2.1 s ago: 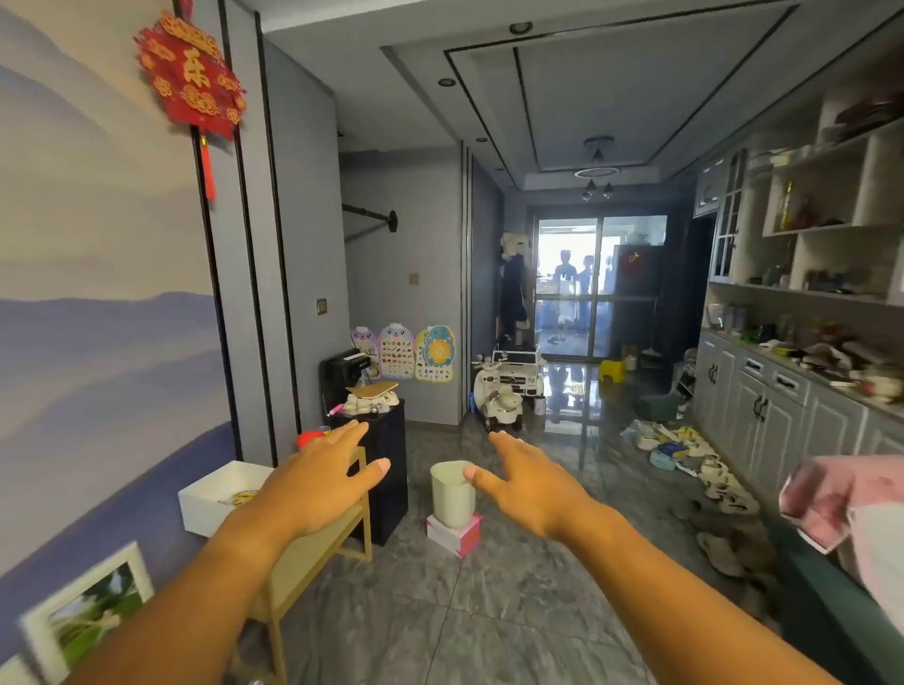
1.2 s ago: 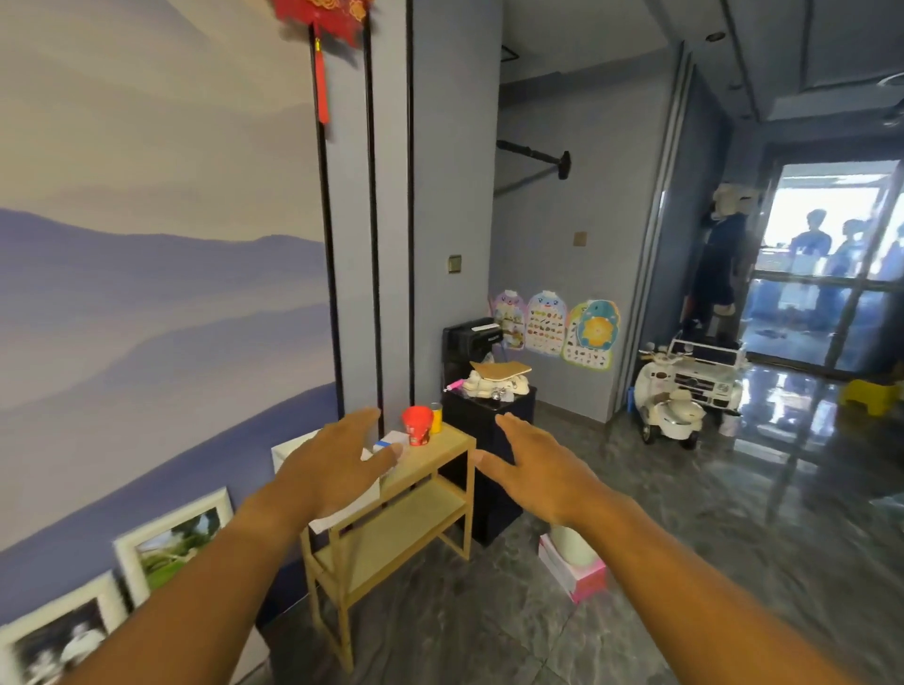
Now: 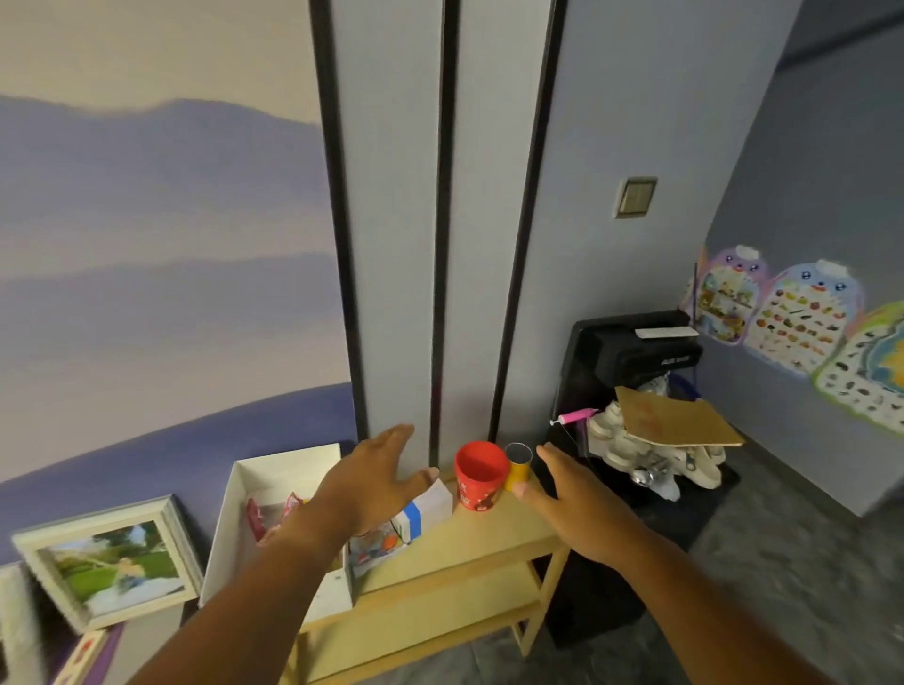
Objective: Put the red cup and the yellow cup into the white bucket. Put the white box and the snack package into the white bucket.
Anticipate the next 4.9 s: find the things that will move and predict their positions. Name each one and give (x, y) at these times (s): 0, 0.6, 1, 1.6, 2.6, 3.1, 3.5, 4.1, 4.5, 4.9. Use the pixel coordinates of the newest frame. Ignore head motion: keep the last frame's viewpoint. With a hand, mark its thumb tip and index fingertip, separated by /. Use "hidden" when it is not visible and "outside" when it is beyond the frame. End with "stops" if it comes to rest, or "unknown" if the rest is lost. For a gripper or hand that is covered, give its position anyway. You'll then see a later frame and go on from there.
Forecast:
red plastic cup: (480, 475) (480, 475) (481, 467) (487, 454) (850, 580) outside outside hidden hidden hidden
small yellow cup: (517, 466) (517, 466) (517, 466) (528, 447) outside outside outside hidden hidden hidden
left hand: (440, 467)/(413, 419) (494, 442)/(469, 412) (495, 484)/(465, 434) (502, 477)/(474, 419) (879, 631)/(850, 520) outside/(788, 636) outside/(774, 649) (786, 520)/(767, 483) (607, 406)/(587, 367) (436, 402)/(409, 365)
right hand: (517, 474)/(537, 436) (530, 436)/(543, 417) (518, 467)/(530, 436) (517, 459)/(527, 433) outside outside outside (846, 550)/(870, 518) (663, 411)/(663, 377) (483, 401)/(489, 362)

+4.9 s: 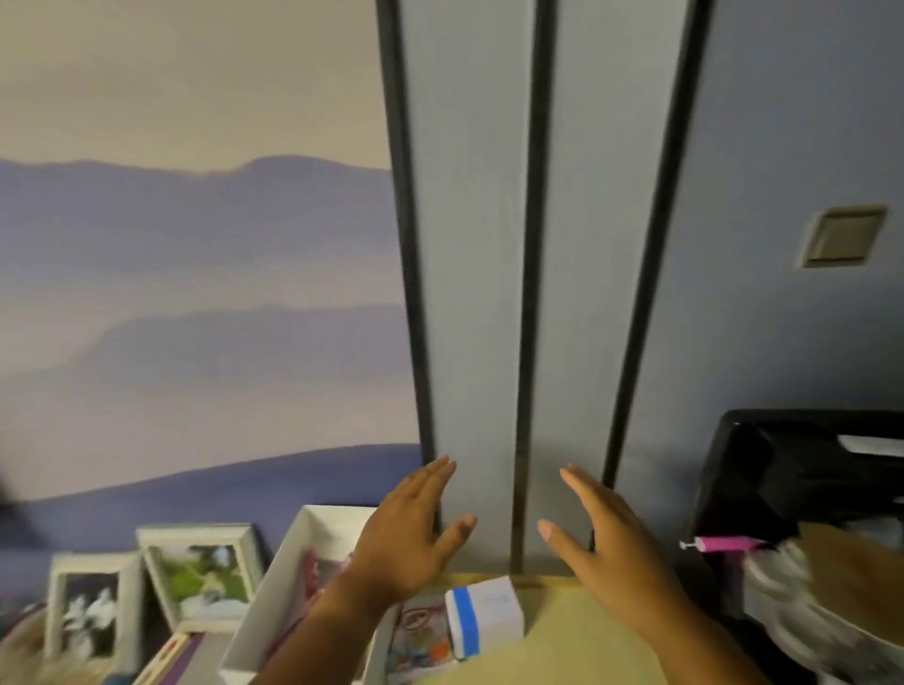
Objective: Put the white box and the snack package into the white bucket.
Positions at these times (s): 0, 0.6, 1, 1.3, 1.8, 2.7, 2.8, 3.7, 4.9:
small white box with blue stripe: (484, 616) (484, 616) (484, 616) (484, 611) (520, 593) outside outside outside outside
small white and red snack pouch: (420, 636) (420, 636) (420, 636) (429, 628) (458, 593) outside outside outside hidden
left hand: (473, 514)/(454, 451) (467, 569)/(438, 509) (460, 684)/(415, 607) (456, 684)/(420, 625) (435, 642)/(441, 593) outside outside outside outside
right hand: (545, 524)/(566, 463) (517, 556)/(529, 501) (494, 648)/(507, 568) (498, 636)/(505, 566) (523, 621)/(541, 561) outside outside outside outside

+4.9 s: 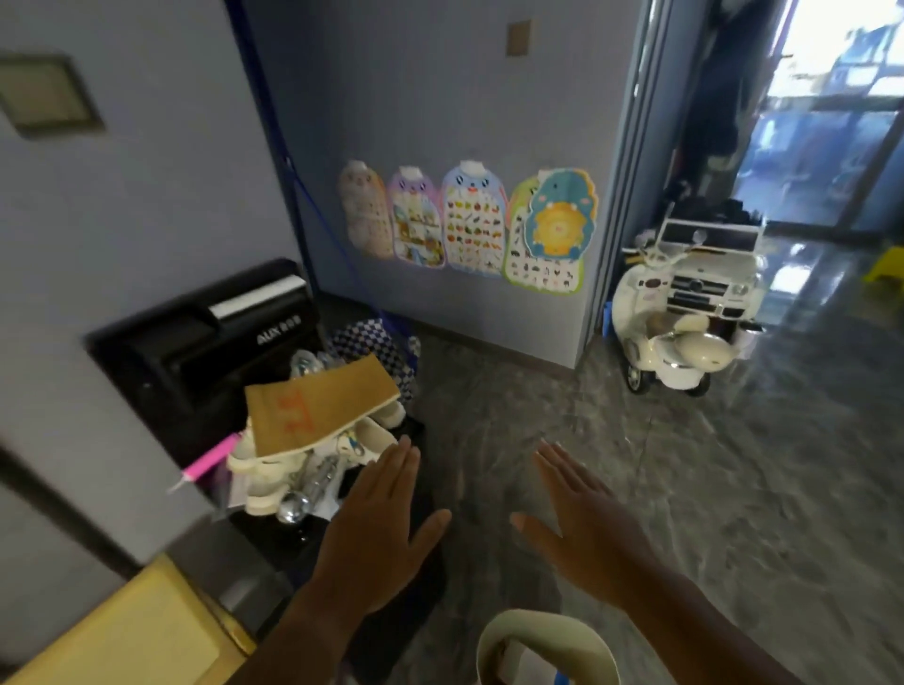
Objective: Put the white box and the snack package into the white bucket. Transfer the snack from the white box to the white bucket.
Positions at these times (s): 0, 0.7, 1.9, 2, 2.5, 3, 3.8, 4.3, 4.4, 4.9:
bunch of red snack sticks: outside outside outside outside outside outside outside outside outside (555, 604)
bunch of yellow snack packets: outside outside outside outside outside outside outside outside outside (645, 663)
right hand: (521, 510)/(539, 438) outside outside outside outside outside outside outside/(275, 676) outside (610, 683)/(673, 591)

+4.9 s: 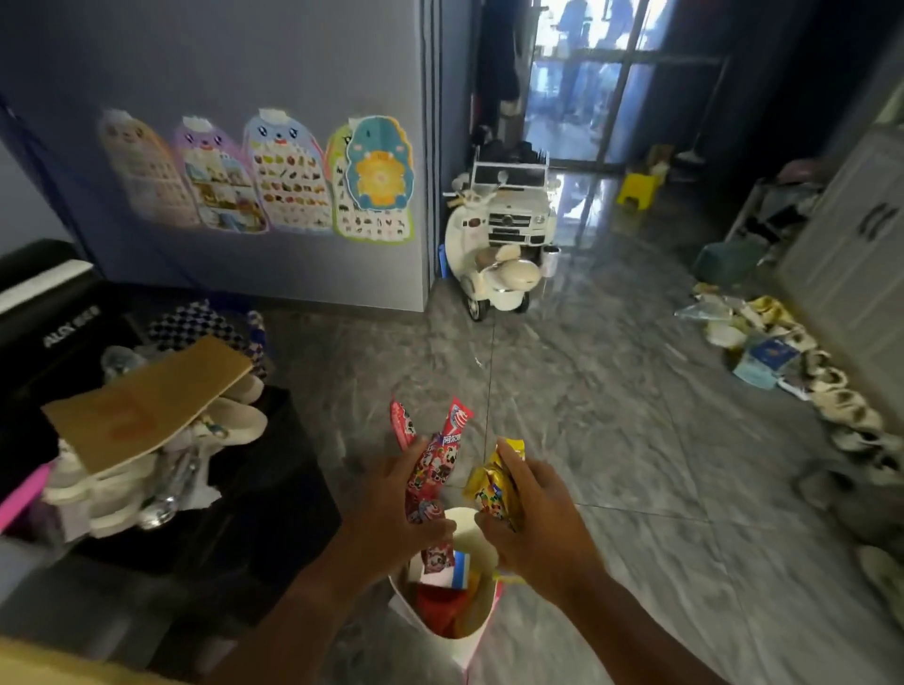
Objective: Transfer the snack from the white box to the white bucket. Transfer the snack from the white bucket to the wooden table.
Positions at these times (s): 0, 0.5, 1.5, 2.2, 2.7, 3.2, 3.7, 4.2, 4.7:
bunch of red snack sticks: (431, 477) (432, 503) (446, 573) stops
bunch of yellow snack packets: (497, 490) (476, 504) (469, 590) stops
left hand: (457, 521)/(425, 433) (449, 533)/(430, 469) (427, 483)/(412, 452) outside unknown
right hand: (478, 514)/(507, 438) (463, 517)/(480, 462) (430, 486)/(443, 451) (57, 505)/(79, 400) unknown

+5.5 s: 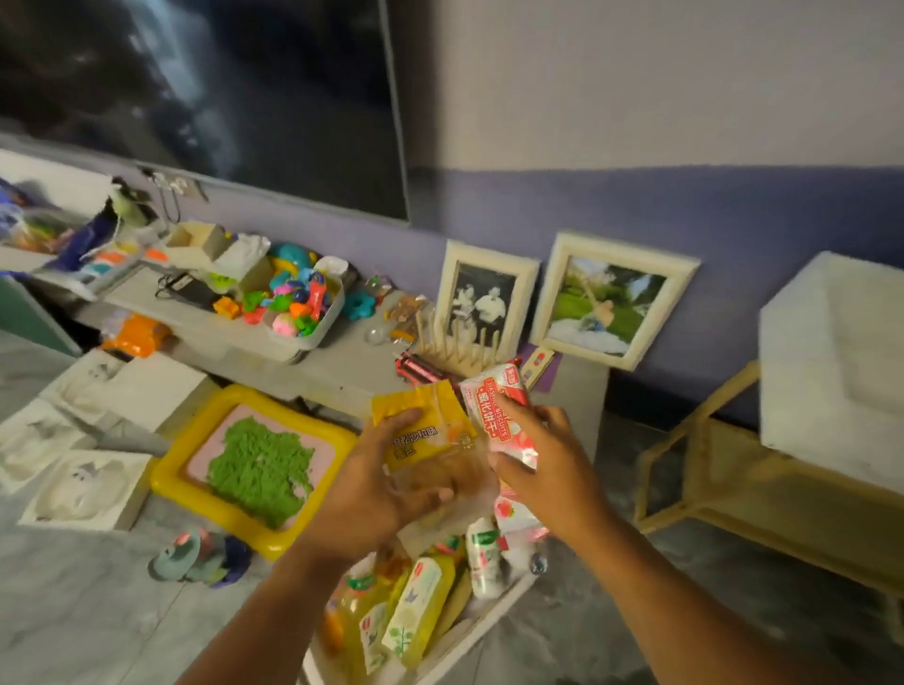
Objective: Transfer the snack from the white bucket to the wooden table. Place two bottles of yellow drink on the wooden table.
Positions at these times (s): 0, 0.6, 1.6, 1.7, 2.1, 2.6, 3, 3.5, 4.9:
yellow and clear pastry bag: (431, 463) outside outside outside outside outside outside outside hidden
red and white wafer pack: (508, 445) outside outside outside outside outside outside outside hidden
left hand: (454, 497)/(423, 415) outside outside outside outside outside outside outside outside
right hand: (494, 456)/(501, 395) outside outside outside outside outside outside outside outside/(650, 658)

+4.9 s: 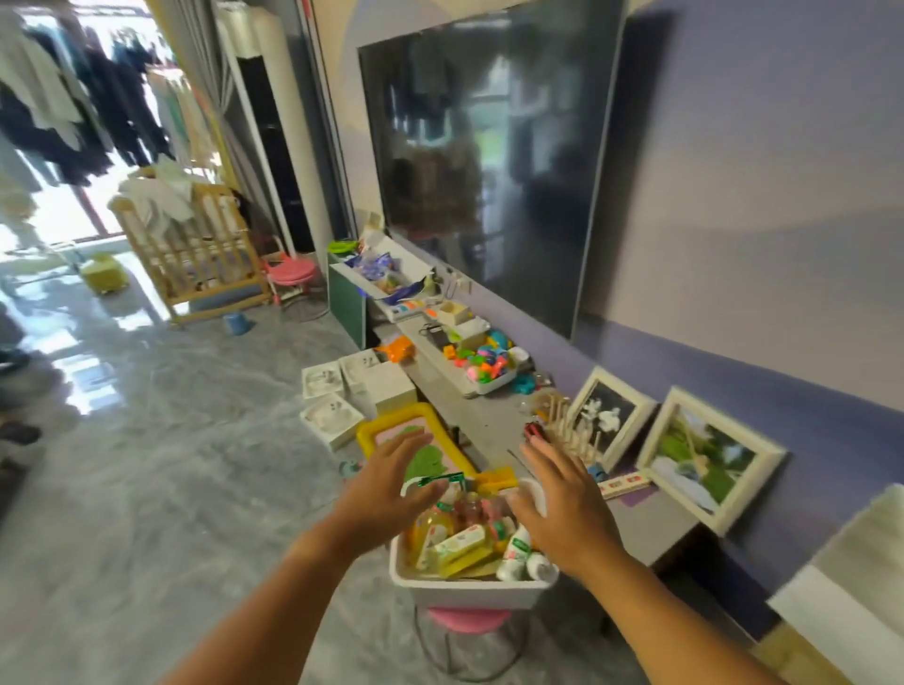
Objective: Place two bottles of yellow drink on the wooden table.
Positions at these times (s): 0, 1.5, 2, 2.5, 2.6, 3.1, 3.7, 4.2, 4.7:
yellow drink bottle with green neck label: (432, 528) (432, 528) (441, 527) (438, 519) (441, 508) (612, 475) outside outside outside
yellow drink bottle with green neck label: (468, 547) (468, 547) (470, 544) (467, 538) (473, 528) (664, 513) outside outside outside
left hand: (448, 481)/(432, 435) (422, 561)/(443, 513) (433, 553)/(453, 515) (433, 545)/(452, 503) (433, 531)/(454, 487) (606, 499)/(642, 445) outside outside outside
right hand: (510, 489)/(521, 442) (434, 539)/(482, 518) (436, 537)/(483, 517) (440, 531)/(482, 508) (443, 522)/(488, 499) (615, 514)/(688, 475) outside outside outside

